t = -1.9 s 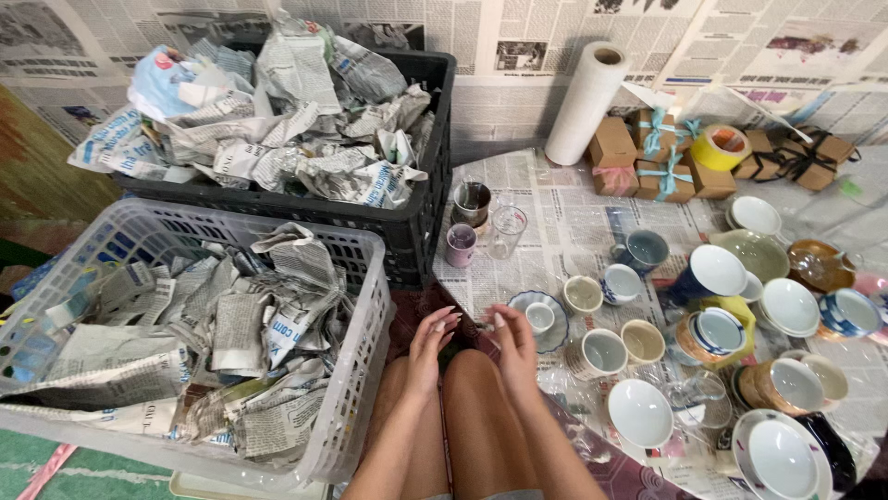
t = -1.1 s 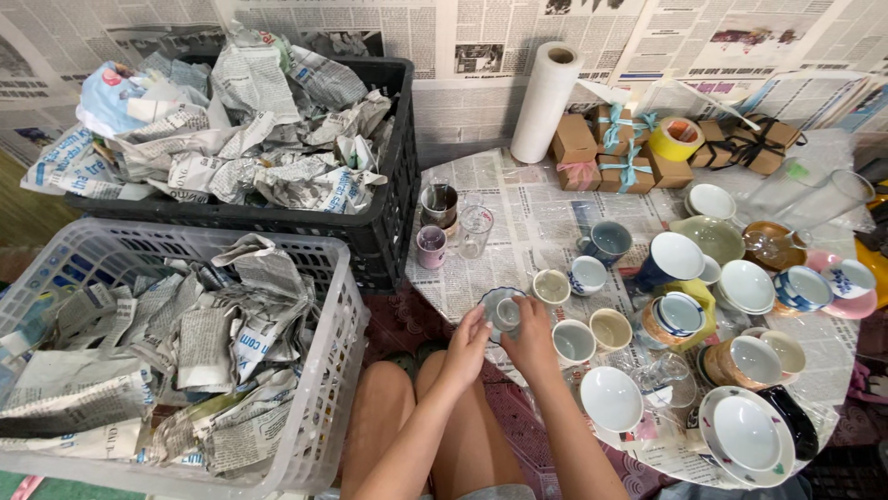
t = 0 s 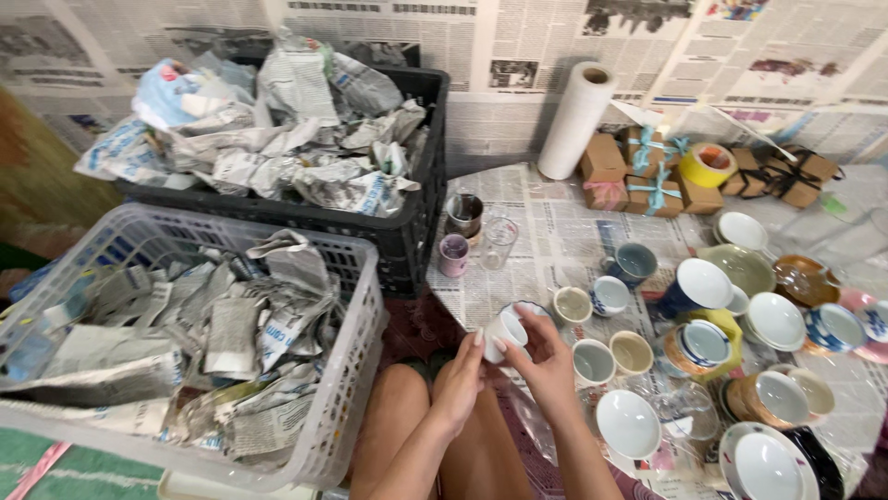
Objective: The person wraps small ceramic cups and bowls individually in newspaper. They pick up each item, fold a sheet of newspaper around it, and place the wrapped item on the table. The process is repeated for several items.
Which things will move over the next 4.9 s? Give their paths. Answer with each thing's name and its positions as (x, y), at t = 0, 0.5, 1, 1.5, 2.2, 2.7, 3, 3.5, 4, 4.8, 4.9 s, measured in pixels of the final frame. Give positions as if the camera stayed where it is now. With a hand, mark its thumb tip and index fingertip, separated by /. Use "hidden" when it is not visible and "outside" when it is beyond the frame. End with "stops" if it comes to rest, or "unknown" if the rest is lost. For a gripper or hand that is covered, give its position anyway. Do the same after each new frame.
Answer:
small white ceramic cup: (505, 335) (431, 353) (412, 331) (409, 339) (521, 397) (560, 379) (558, 385) (541, 393) (483, 384) (506, 436) (500, 463)
small newspaper sheet: (244, 337) (244, 337) (244, 337) (277, 306) (441, 328) (470, 373) (470, 374) (463, 375) (449, 390) (453, 376) (457, 388)
left hand: (474, 337)/(496, 334) (400, 348)/(441, 378) (288, 362)/(276, 333) (246, 323)/(232, 331) (436, 337)/(446, 331) (425, 370)/(428, 366) (404, 360)/(404, 357) (407, 353)/(396, 356) (426, 362)/(412, 366) (391, 328)/(394, 334) (390, 324)/(393, 330)
right hand: (503, 348)/(515, 311) (424, 361)/(416, 342) (383, 351)/(386, 320) (377, 357)/(379, 327) (482, 407)/(497, 364) (539, 384)/(543, 356) (547, 375)/(541, 364) (517, 402)/(531, 378) (467, 407)/(470, 368) (494, 458)/(487, 414) (498, 493)/(486, 445)

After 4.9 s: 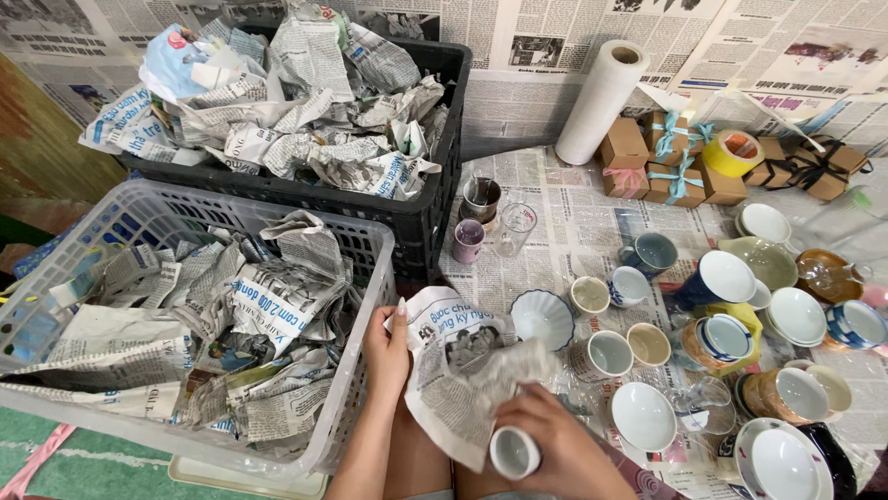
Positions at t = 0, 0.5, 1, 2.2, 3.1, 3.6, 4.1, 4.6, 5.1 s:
small white ceramic cup: (513, 451) (513, 429) (483, 367) hidden hidden hidden hidden hidden hidden
small newspaper sheet: (466, 375) (458, 370) (451, 368) (458, 373) (474, 380) (446, 368) (434, 371) (457, 358) (450, 355)
left hand: (401, 310)/(404, 316) (385, 322)/(391, 317) (406, 365)/(419, 347) (453, 423)/(445, 378) (435, 390)/(438, 370) (431, 407)/(435, 379) (441, 427)/(434, 379) (450, 396)/(432, 365) (434, 395)/(431, 377)
right hand: (512, 481)/(500, 434) (497, 459)/(491, 415) (468, 387)/(481, 348) (456, 401)/(455, 360) (501, 398)/(528, 347) (480, 367)/(468, 360) (453, 414)/(437, 367) (464, 390)/(464, 377) (446, 419)/(446, 384)

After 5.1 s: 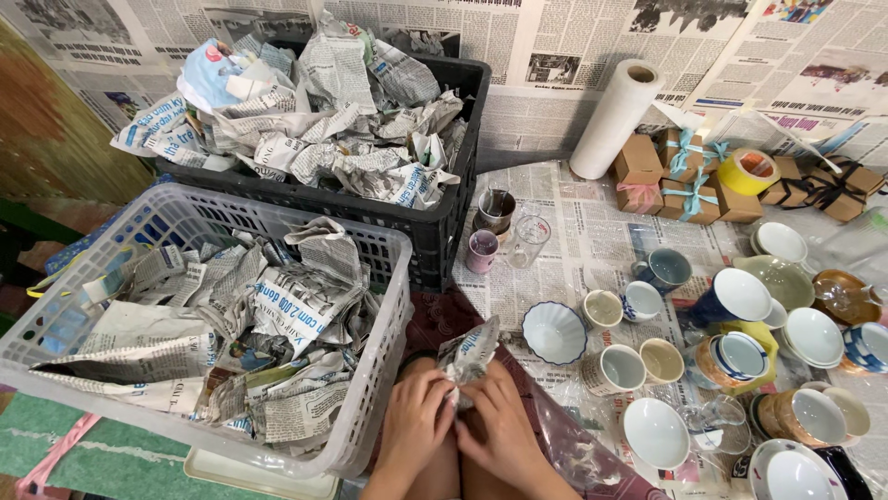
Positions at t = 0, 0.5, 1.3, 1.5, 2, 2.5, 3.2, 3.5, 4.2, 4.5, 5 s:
small newspaper sheet: (468, 361) (456, 365) (467, 368) (469, 366) (471, 382) (469, 388) (462, 387) (468, 393) (469, 397) (467, 401) (465, 391)
left hand: (450, 401)/(447, 383) (447, 396)/(437, 356) (485, 360)/(439, 314) (480, 359)/(460, 317) (460, 390)/(468, 373) (463, 393)/(463, 351) (456, 380)/(459, 359) (461, 385)/(464, 367) (459, 390)/(457, 370) (459, 395)/(457, 374) (463, 386)/(458, 362)
right hand: (462, 425)/(462, 391) (468, 418)/(461, 398) (476, 420)/(473, 401) (476, 416)/(471, 398) (479, 408)/(474, 389) (485, 389)/(491, 345) (476, 396)/(474, 382) (483, 385)/(487, 375) (478, 388)/(474, 373) (478, 390)/(473, 378) (471, 385)/(475, 371)

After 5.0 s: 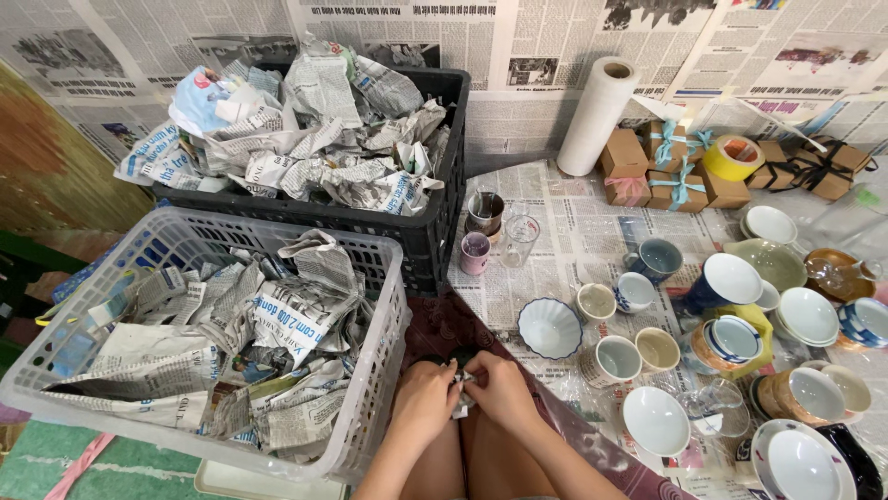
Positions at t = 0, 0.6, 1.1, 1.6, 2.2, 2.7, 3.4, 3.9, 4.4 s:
small newspaper sheet: (461, 392) (465, 356) (458, 357) (470, 357) (473, 360) (473, 352) (465, 348) (472, 352) (472, 362)
left hand: (459, 387)/(453, 363) (459, 377)/(452, 349) (451, 375)/(446, 330) (464, 362)/(471, 337) (463, 357)/(467, 338) (464, 356)/(465, 337) (451, 357)/(457, 338) (477, 368)/(458, 338) (475, 353)/(466, 325)
right hand: (466, 385)/(470, 371) (474, 381)/(475, 343) (468, 382)/(462, 340) (475, 371)/(478, 325) (484, 378)/(485, 329) (484, 368)/(482, 323) (481, 366)/(483, 334) (489, 365)/(485, 338) (494, 369)/(489, 377)

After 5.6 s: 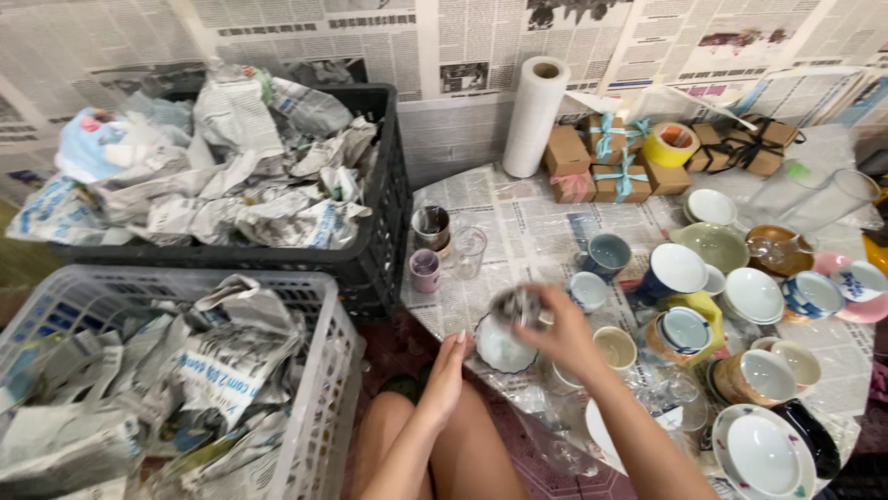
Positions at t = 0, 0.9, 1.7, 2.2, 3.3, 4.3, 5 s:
small newspaper sheet: (518, 308) (518, 250) stops
large newspaper sheet: (233, 357) (233, 357) (233, 357) (228, 353) (396, 352) (434, 389) (466, 395)
left hand: (462, 335)/(473, 333) (485, 337)/(471, 333) (337, 396)/(325, 359) (251, 401)/(238, 382) (334, 384)/(348, 348) (441, 406)/(444, 385) (381, 404)/(367, 380)
right hand: (516, 328)/(524, 285) (516, 266)/(527, 228) (321, 335)/(315, 303) (266, 316)/(274, 283) (439, 389)/(436, 370) (469, 419)/(464, 392) (527, 386)/(519, 374)

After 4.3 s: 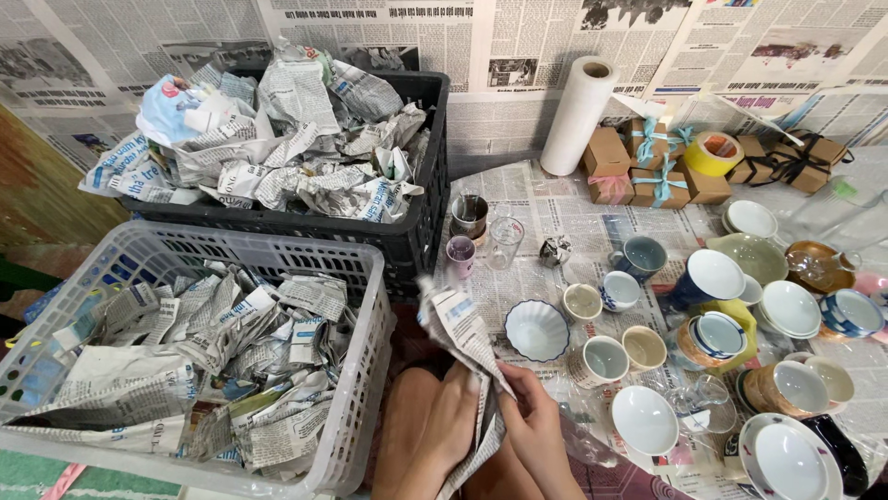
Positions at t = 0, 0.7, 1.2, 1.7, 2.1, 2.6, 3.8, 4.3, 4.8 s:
large newspaper sheet: (469, 364) (497, 375) (488, 398) (522, 389) (526, 382) (518, 399) (528, 403) (533, 405) (503, 396)
left hand: (480, 377)/(482, 360) (417, 374)/(404, 352) (463, 393)/(455, 391) (391, 399)/(393, 400) (397, 409)/(382, 393) (463, 387)/(441, 346) (424, 348)/(392, 323) (481, 409)/(478, 372) (464, 438)/(474, 394)
right hand: (502, 395)/(499, 369) (559, 370)/(551, 359) (544, 388)/(542, 370) (655, 361)/(652, 355) (649, 365)/(647, 381) (629, 369)/(635, 378) (645, 381)/(655, 396) (640, 381)/(650, 381) (588, 332)/(602, 326)

